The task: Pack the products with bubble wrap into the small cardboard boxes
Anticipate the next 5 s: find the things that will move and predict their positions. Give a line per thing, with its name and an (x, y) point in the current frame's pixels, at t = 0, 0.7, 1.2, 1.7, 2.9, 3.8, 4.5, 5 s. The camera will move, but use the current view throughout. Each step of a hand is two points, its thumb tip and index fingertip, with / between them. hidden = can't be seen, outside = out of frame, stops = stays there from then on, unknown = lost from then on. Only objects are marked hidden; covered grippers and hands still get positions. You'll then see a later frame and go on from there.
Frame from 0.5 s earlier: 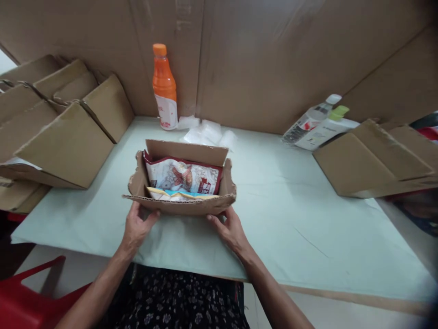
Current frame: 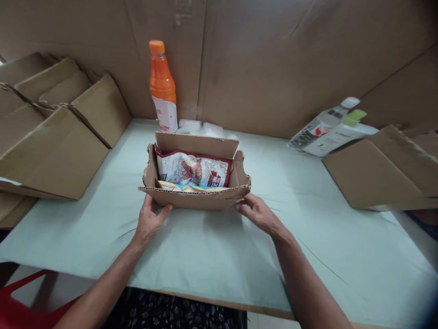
small cardboard box with white and maroon snack bags: (195, 175) (197, 175) (196, 177) (196, 177) (196, 177) (197, 177) (203, 162) (203, 162)
bubble wrap strip: hidden (261, 172) (204, 253) (183, 249) (187, 242) (183, 236) (187, 234) (189, 247)
left hand: (171, 203)/(162, 191) (171, 203)/(163, 194) (204, 276)/(191, 228) (176, 244)/(180, 225) (152, 235)/(161, 220) (161, 204)/(154, 183) (153, 231)/(152, 215) (167, 214)/(174, 199)
right hand: (234, 203)/(227, 190) (265, 170)/(270, 176) (206, 248)/(217, 266) (204, 264)/(207, 260) (228, 229)/(225, 226) (224, 208)/(228, 195) (221, 218)/(226, 203) (217, 280)/(219, 243)

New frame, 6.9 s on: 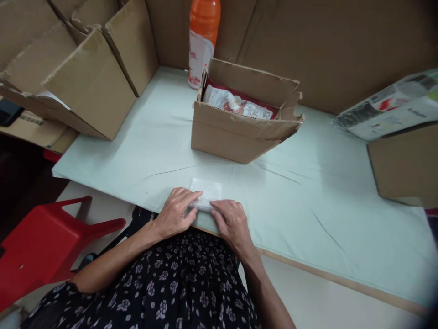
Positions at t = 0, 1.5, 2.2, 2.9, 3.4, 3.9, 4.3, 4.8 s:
small cardboard box with white and maroon snack bags: (243, 115) (247, 113) (247, 113) (284, 111) (222, 107) (155, 82) (156, 53) (154, 55)
bubble wrap strip: (206, 194) (230, 129) (159, 38) stops
left hand: (195, 207)/(205, 194) (207, 126)/(218, 121) (196, 121)/(194, 89) (228, 124)/(224, 104) (181, 145)/(171, 122) (176, 136)/(159, 107) (178, 103)/(160, 85) (192, 139)/(184, 125)
right hand: (213, 210)/(206, 204) (240, 115)/(238, 119) (271, 91)/(265, 93) (289, 143)/(296, 139) (250, 133)/(252, 125) (180, 100)/(182, 86) (180, 118)/(174, 104) (189, 142)/(186, 136)

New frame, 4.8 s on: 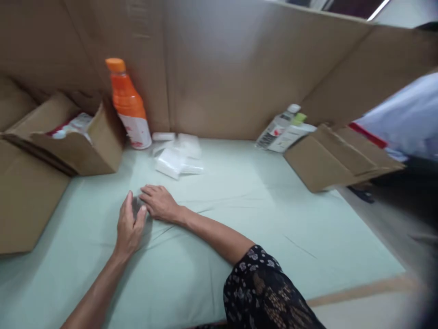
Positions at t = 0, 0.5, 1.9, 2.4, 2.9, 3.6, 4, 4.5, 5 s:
small cardboard box with red snack packs: (335, 158) (341, 164) (192, 185) (192, 175) (185, 174) (180, 172) (178, 167) stops
bubble wrap strip: hidden hidden hidden hidden (249, 198) (253, 212) (243, 214) (230, 227) (189, 271)
left hand: (144, 205)/(133, 190) (160, 213)/(157, 204) (166, 215)/(158, 207) (163, 205)/(156, 202) (162, 206)/(156, 196) (151, 201)/(149, 193) (147, 202)/(139, 190) (176, 246)/(178, 231) (173, 270)/(184, 254)
right hand: (143, 205)/(139, 199) (336, 144)/(342, 158) (218, 215)/(219, 213) unknown

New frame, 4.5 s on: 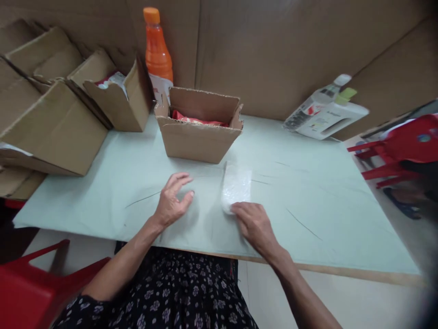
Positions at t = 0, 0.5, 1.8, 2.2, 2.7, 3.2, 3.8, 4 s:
bubble wrap strip: (236, 187) (195, 212) (190, 202) (191, 199) (187, 206) (182, 210) (188, 216) (196, 216)
left hand: (188, 189)/(191, 179) (183, 211)/(193, 203) (178, 223)/(183, 207) (178, 210)/(182, 193) (177, 214)/(183, 201) (171, 212)/(175, 200) (178, 216)/(183, 195) (184, 202)/(193, 186)
right hand: (239, 214)/(228, 212) (201, 202)/(195, 194) (204, 215)/(199, 214) (197, 224)/(192, 215) (199, 222)/(194, 213) (195, 211)/(192, 204) (195, 218)/(191, 207) (204, 217)/(200, 214)

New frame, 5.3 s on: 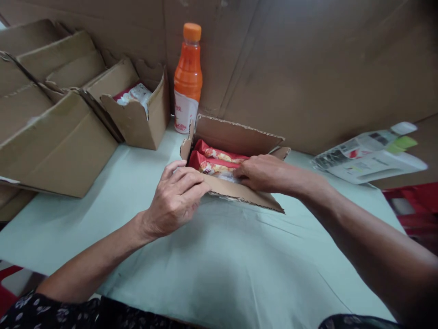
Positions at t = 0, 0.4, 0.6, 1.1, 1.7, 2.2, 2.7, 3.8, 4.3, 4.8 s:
small cardboard box with red snack packs: (231, 164) (230, 163) (229, 160) (186, 178) (100, 154) (84, 151) stops
bubble wrap strip: (227, 177) (218, 181) (213, 183) (201, 189) (201, 189) (201, 189) (201, 189) (201, 189) (167, 151) (118, 96)
large bubble wrap sheet: hidden hidden hidden (10, 143) (10, 143) (10, 143) (10, 143) (10, 143) (45, 130) (19, 121)
left hand: (197, 188)/(212, 188) (186, 175)/(176, 150) (201, 166)/(194, 152) (145, 221)/(135, 202) (114, 211)/(81, 196) (119, 210)/(92, 195) (120, 210)/(95, 195) unknown
right hand: (245, 175)/(246, 181) (266, 197)/(271, 184) (252, 186)/(255, 179) (215, 200)/(218, 192) (144, 167)/(149, 150) (148, 181)/(142, 165) (199, 166)/(199, 158) unknown

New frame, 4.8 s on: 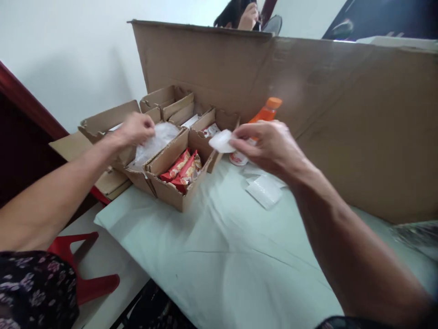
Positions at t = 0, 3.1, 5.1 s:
bubble wrap strip: (222, 142) (306, 190) hidden
large bubble wrap sheet: (155, 143) (250, 200) (250, 200)
folded bubble wrap piece: (116, 127) (146, 99) hidden
left hand: (156, 132)/(154, 133) (143, 83)/(137, 83) (170, 116)/(170, 118)
right hand: (233, 141)/(231, 147) (314, 211)/(308, 209) (184, 130)/(185, 133)

